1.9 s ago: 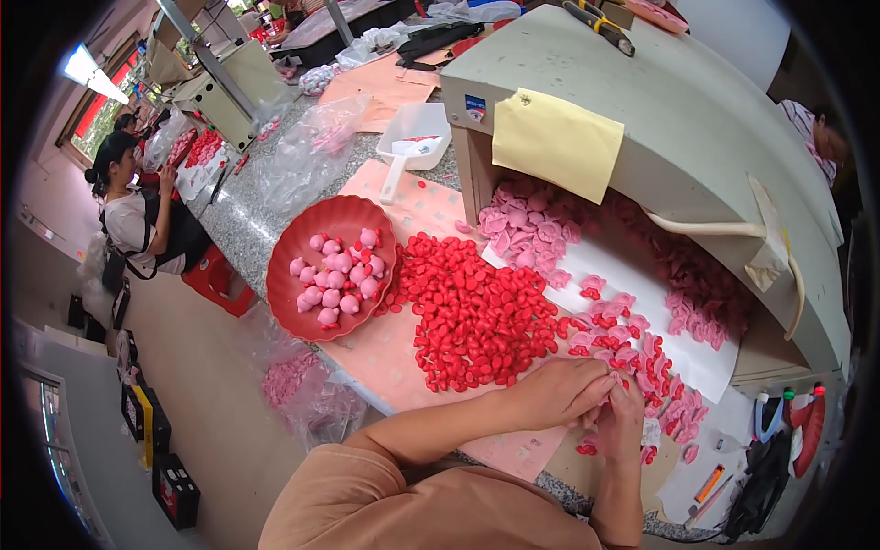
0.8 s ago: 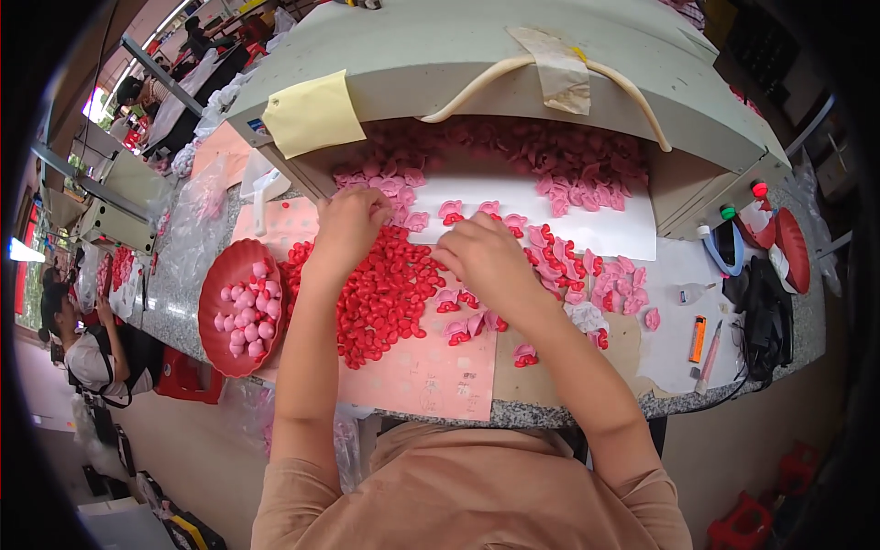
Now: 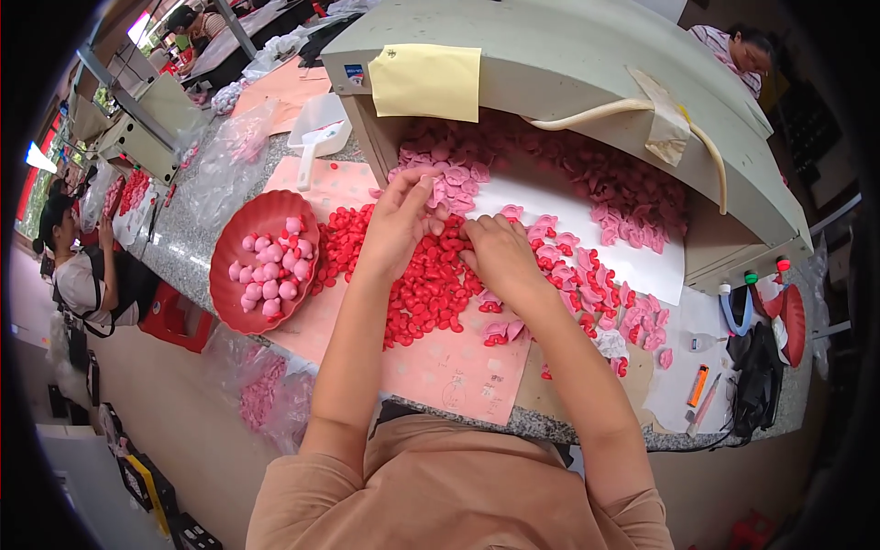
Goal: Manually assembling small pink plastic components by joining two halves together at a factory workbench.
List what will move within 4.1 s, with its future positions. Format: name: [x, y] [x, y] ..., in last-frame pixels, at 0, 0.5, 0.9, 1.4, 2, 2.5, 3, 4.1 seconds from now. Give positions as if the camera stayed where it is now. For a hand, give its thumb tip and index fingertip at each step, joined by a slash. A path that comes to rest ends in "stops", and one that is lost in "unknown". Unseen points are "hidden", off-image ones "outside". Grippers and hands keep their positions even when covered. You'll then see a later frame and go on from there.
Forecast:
small pink plastic shell piece: [435, 197] [425, 221] [473, 237] [529, 252] [522, 255] [540, 262] hidden hidden
small red plastic bow piece: hidden hidden hidden [571, 253] [535, 262] [552, 267] [549, 282] [551, 284]
left hand: [431, 183]/[439, 178] [420, 198]/[427, 199] [503, 237]/[493, 236] [529, 239]/[546, 234] [520, 258]/[522, 244] [532, 265]/[520, 267] [537, 273]/[530, 281] [531, 270]/[525, 276]
right hand: [467, 254]/[469, 235] [457, 250]/[463, 239] [509, 250]/[513, 235] [568, 267]/[565, 242] [537, 273]/[532, 252] [544, 276]/[540, 260] [541, 287]/[534, 291] [540, 282]/[533, 283]

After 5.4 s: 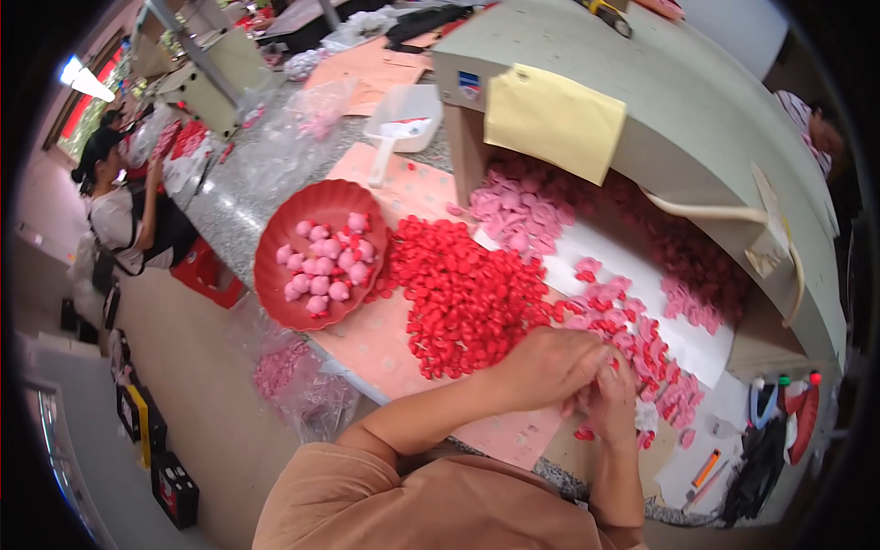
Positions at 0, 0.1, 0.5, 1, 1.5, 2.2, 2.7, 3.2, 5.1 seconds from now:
small pink plastic shell piece: hidden hidden [593, 340] [593, 330] [597, 326] [602, 319] [631, 331] hidden hidden
small red plastic bow piece: [612, 363] [602, 351] [601, 348] [596, 345] [585, 302] [603, 329] hidden hidden hidden
small pink plastic shell piece: hidden hidden hidden hidden hidden hidden hidden [660, 275] [590, 326]
left hand: [600, 358]/[589, 359] [591, 340]/[579, 349] [587, 340]/[574, 344] [585, 343]/[579, 329] [564, 290]/[587, 290] [589, 342]/[581, 327] [558, 294]/[554, 281] [655, 283]/[665, 264] [593, 332]/[601, 335]
right hand: [595, 363]/[580, 356] [588, 353]/[572, 348] [591, 353]/[574, 350] [606, 335]/[578, 335] [637, 333]/[592, 356] [626, 336]/[618, 320] [645, 329]/[646, 320] [672, 325]/[676, 318] [601, 339]/[599, 316]

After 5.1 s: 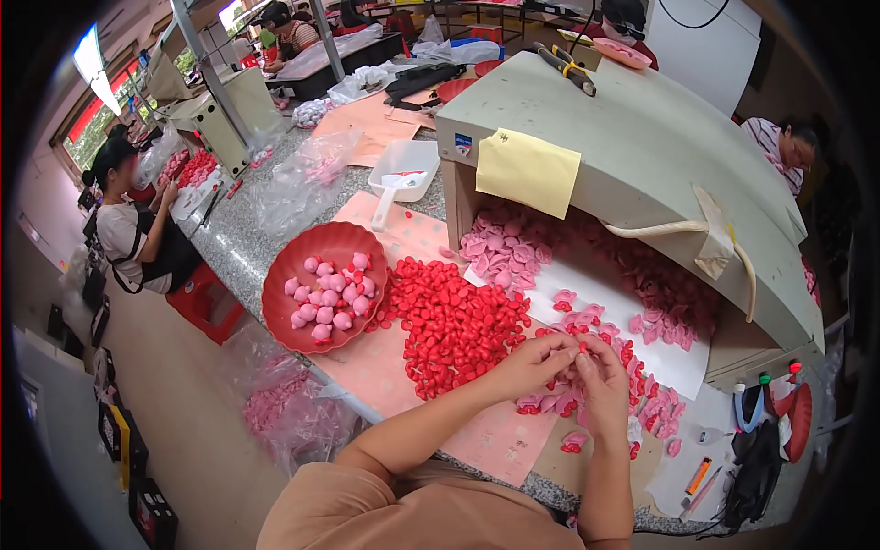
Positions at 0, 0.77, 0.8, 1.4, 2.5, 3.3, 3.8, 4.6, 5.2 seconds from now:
small red plastic bow piece: [583, 346] [587, 347] [583, 346] [574, 349] [586, 358] [587, 374] stops
left hand: [575, 351]/[583, 355] [561, 341]/[572, 333] [561, 341]/[571, 332] [565, 344]/[570, 324] [569, 353]/[556, 358] [571, 367]/[564, 373] stops
right hand: [582, 356]/[580, 338] [592, 352]/[591, 333] [590, 351]/[588, 333] [577, 354]/[574, 337] [580, 362]/[575, 363] [571, 377]/[569, 388] [576, 378]/[558, 387] [575, 376]/[553, 370] [573, 378]/[566, 370]

